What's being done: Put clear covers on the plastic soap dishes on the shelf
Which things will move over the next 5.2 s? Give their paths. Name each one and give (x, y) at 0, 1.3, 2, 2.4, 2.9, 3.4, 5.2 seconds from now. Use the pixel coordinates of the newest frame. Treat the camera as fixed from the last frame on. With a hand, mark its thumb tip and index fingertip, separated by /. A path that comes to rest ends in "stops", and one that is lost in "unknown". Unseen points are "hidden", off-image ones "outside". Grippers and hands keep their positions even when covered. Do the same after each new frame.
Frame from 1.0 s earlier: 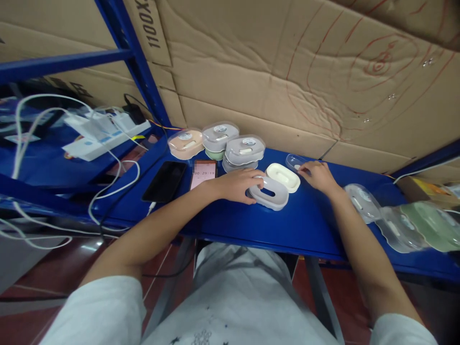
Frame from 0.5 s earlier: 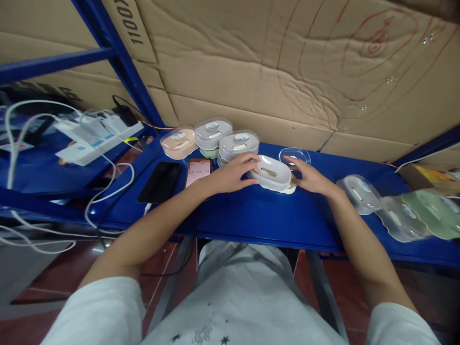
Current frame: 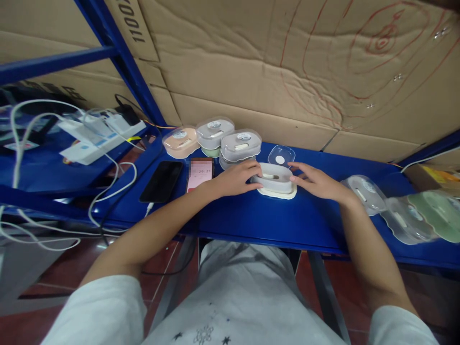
gray slotted soap tray: (275, 176) (266, 179) (274, 187) (274, 190) (269, 179) (266, 178) (278, 192)
cream soap dish base: (277, 192) (269, 190) (273, 198) (277, 201) (271, 190) (268, 188) (281, 204)
clear cover with sticker: (282, 156) (280, 156) (309, 170) (275, 186) (269, 176) (267, 175) (279, 189)
left hand: (261, 187)/(261, 180) (254, 190)/(257, 186) (259, 198)/(263, 195) (260, 198)/(275, 178) (259, 188)/(268, 168) (255, 185)/(265, 168) (248, 161)/(253, 144)
right hand: (289, 179)/(283, 164) (283, 172)/(279, 166) (319, 148)/(304, 151) (276, 171)/(270, 165) (271, 192)/(269, 167) (268, 196)/(265, 168) unknown

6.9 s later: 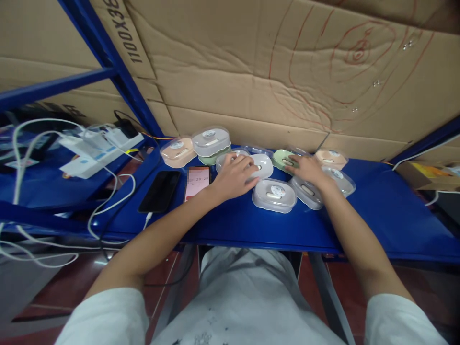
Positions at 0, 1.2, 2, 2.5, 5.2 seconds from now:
gray slotted soap tray: (274, 196) (274, 196) (279, 199) (276, 198) (269, 179)
clear cover with sticker: (275, 193) (275, 193) (279, 195) (269, 177) hidden
gray slotted soap tray: (257, 167) (266, 152) stops
cream soap dish base: hidden (258, 171) (247, 150) stops
clear cover with sticker: (255, 151) hidden hidden (245, 139) (245, 139)
gray slotted soap tray: (308, 192) (309, 185) (307, 188) (298, 181) (295, 174)
left hand: (255, 176)/(257, 170) (250, 185)/(254, 181) (268, 206)/(276, 192) (264, 189)/(267, 188) (261, 189)/(262, 189)

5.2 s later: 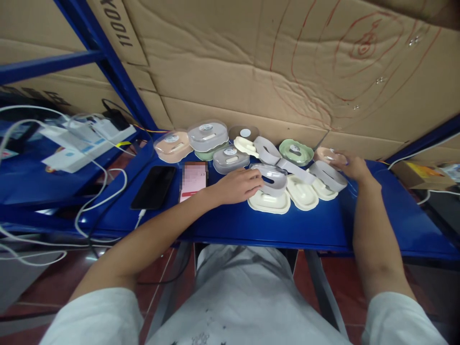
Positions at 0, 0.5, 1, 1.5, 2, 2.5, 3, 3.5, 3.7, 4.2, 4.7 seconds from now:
gray slotted soap tray: (270, 177) (268, 178) (287, 208) stops
gray slotted soap tray: (231, 159) (231, 159) (225, 155) (241, 167) (233, 167) (235, 166) (260, 189) stops
clear cover with sticker: (231, 153) (231, 153) (226, 151) (239, 162) (236, 160) (236, 151) hidden hidden hidden hidden hidden
gray slotted soap tray: (208, 137) (208, 137) (208, 137) (208, 137) (207, 137) (216, 136) (231, 152) (229, 165) (230, 164) (256, 136) (276, 144)
cream soap dish base: hidden hidden hidden hidden hidden hidden hidden (228, 179) (229, 178) (233, 171) (233, 173)
clear cover with sticker: (206, 129) (206, 129) (206, 129) (206, 129) (207, 130) (212, 129) (231, 147) (232, 156) (233, 152) (239, 148) (239, 148)
green slotted soap tray: (206, 153) (206, 153) (206, 153) (206, 153) (206, 153) (206, 153) (206, 153) (220, 144) (219, 144) (218, 147) (217, 147)
clear cover with sticker: hidden hidden hidden hidden hidden hidden (204, 140) (218, 140) (214, 139) (209, 134) (214, 143)
left hand: (259, 187)/(261, 187) (259, 188)/(261, 187) (247, 171)/(249, 169) (240, 160)/(236, 155) (224, 148)/(227, 134) (212, 133)/(206, 125) (235, 156)/(229, 135) (223, 146)/(225, 133) (214, 142)/(217, 130) (212, 139)/(209, 132) (224, 160)/(220, 150)
right hand: (332, 162)/(334, 153) (340, 164)/(332, 160) (331, 159)/(330, 156) (279, 156)/(270, 154) (244, 177)/(233, 167) (240, 169)/(239, 167) (253, 149)/(250, 153) (244, 172)/(231, 168) (241, 171)/(232, 166) (261, 138)/(259, 139) (234, 169)/(231, 167)

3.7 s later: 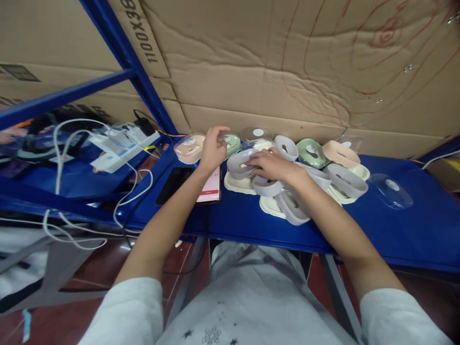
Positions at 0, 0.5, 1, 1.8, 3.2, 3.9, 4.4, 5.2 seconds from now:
gray slotted soap tray: (241, 164) (267, 136) (287, 142) stops
green slotted soap tray: (231, 145) (230, 148) (229, 147) (254, 143) (300, 129) stops
clear cover with sticker: (227, 140) (222, 135) (227, 144) (249, 136) (322, 114) hidden hidden hidden
peach slotted soap tray: (190, 149) (190, 149) (190, 149) (190, 149) (237, 133) (252, 156) (255, 156) (251, 138)
clear cover with sticker: (189, 144) (189, 144) (189, 144) (189, 144) (230, 125) (252, 148) (253, 144) hidden
left hand: (227, 143)/(230, 131) (225, 140)/(222, 134) (237, 160)/(232, 150) (251, 155)/(248, 160) (238, 146)/(225, 122) (257, 169)/(252, 138) (257, 170)/(251, 135) (239, 146)/(231, 133)
right hand: (252, 170)/(244, 165) (273, 137)/(271, 138) (245, 168)/(243, 166) (259, 151)/(245, 132) (306, 112)/(305, 102) (264, 157)/(258, 158) (260, 167)/(251, 163) (265, 145)/(255, 142)

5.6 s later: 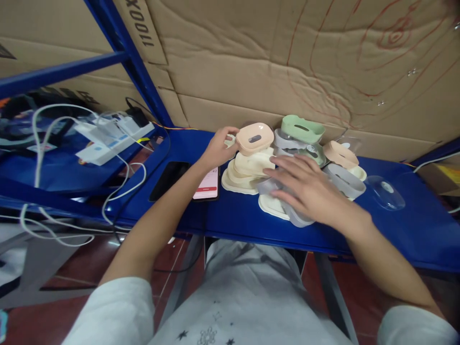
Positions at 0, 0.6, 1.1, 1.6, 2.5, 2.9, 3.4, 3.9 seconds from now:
gray slotted soap tray: (298, 211) (310, 205) (311, 208) (289, 219) (274, 228) stops
cream soap dish base: (272, 206) (284, 210) (289, 213) (276, 235) (273, 247) (273, 244) hidden hidden
clear cover with sticker: hidden hidden (297, 189) (297, 189) (310, 213) (319, 214) (277, 223) (274, 225)
left hand: (240, 146)/(240, 133) (265, 221)/(273, 208) (283, 219)/(285, 209) (262, 240)/(265, 231) (264, 246)/(268, 239) (259, 240)/(265, 233) (262, 244)/(263, 212) (262, 244)/(265, 215)
right hand: (273, 194)/(260, 175) (322, 229)/(321, 212) (312, 230)/(322, 221) (305, 240)/(303, 226) (307, 211)/(302, 196) (314, 229)/(313, 208) (291, 246)/(278, 226) (284, 250)/(272, 231)

